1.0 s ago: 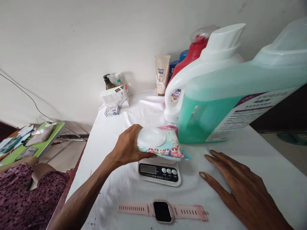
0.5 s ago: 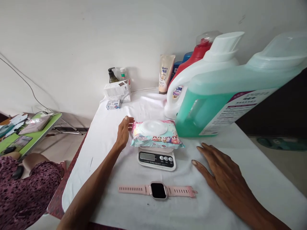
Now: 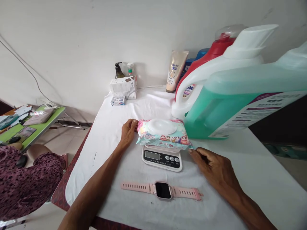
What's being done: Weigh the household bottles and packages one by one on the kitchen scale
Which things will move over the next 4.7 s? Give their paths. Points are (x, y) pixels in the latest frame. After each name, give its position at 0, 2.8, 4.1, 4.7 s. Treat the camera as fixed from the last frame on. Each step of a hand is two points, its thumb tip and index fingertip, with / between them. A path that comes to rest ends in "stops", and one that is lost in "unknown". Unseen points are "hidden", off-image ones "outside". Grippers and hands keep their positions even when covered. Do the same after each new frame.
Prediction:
small blue and white box: (118, 101) (121, 101) (165, 133) (165, 133)
left hand: (138, 119)/(139, 125) (127, 101)/(118, 100) (133, 118)/(133, 127) (139, 120)/(135, 121)
right hand: (188, 150)/(203, 164) (190, 149)/(202, 162) (191, 148)/(210, 162) (191, 147)/(211, 161)

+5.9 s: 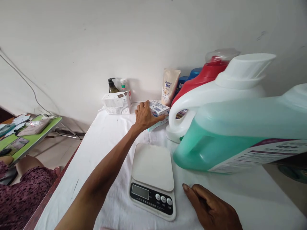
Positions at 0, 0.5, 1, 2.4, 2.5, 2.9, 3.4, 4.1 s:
large white carton: (118, 103) (122, 100) (118, 101) (149, 154) (149, 154) (149, 154) (149, 154) (161, 163)
left hand: (167, 119)/(151, 103) (128, 106)/(119, 91) (118, 109)/(115, 98) (114, 142)/(119, 145) (115, 142)/(119, 146) (116, 143)/(120, 146) (107, 141)/(120, 144) (144, 181)/(131, 144)

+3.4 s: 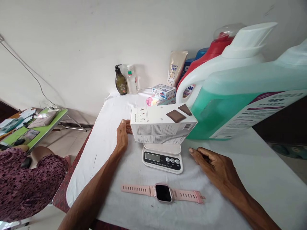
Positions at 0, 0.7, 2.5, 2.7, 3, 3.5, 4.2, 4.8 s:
large white carton: (163, 124) (175, 126) (253, 141) stops
clear bottle with white cap: (132, 80) (132, 80) (133, 80) (139, 84) (162, 113) (166, 118) stops
left hand: (123, 118)/(132, 123) (164, 136)/(150, 111) (140, 70)/(131, 72) (149, 73)/(139, 72) (175, 107)/(166, 96) (173, 114)/(165, 100) (134, 123)/(137, 127) (155, 128)/(145, 114)
right hand: (190, 150)/(206, 165) (226, 170)/(245, 201) unknown

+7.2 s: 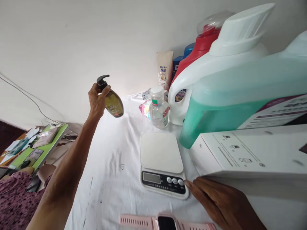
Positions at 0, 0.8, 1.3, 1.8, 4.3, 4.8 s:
dark green pump bottle: (112, 100) (160, 143) (158, 130) (158, 130) (147, 81) (148, 80)
left hand: (109, 87)/(106, 89) (170, 132)/(163, 117) (136, 131)/(143, 140) (136, 131)/(145, 140) (152, 82)/(147, 82) (149, 76)/(144, 77)
right hand: (188, 180)/(200, 201) (185, 187)/(195, 198) (191, 184)/(184, 183) (189, 185)/(181, 180) unknown

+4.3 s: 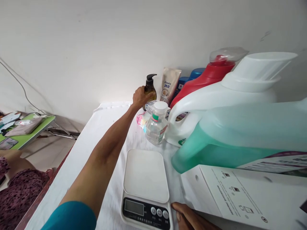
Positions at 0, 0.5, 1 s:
left hand: (154, 93)/(148, 92) (154, 87)/(147, 87) (162, 117)/(158, 114)

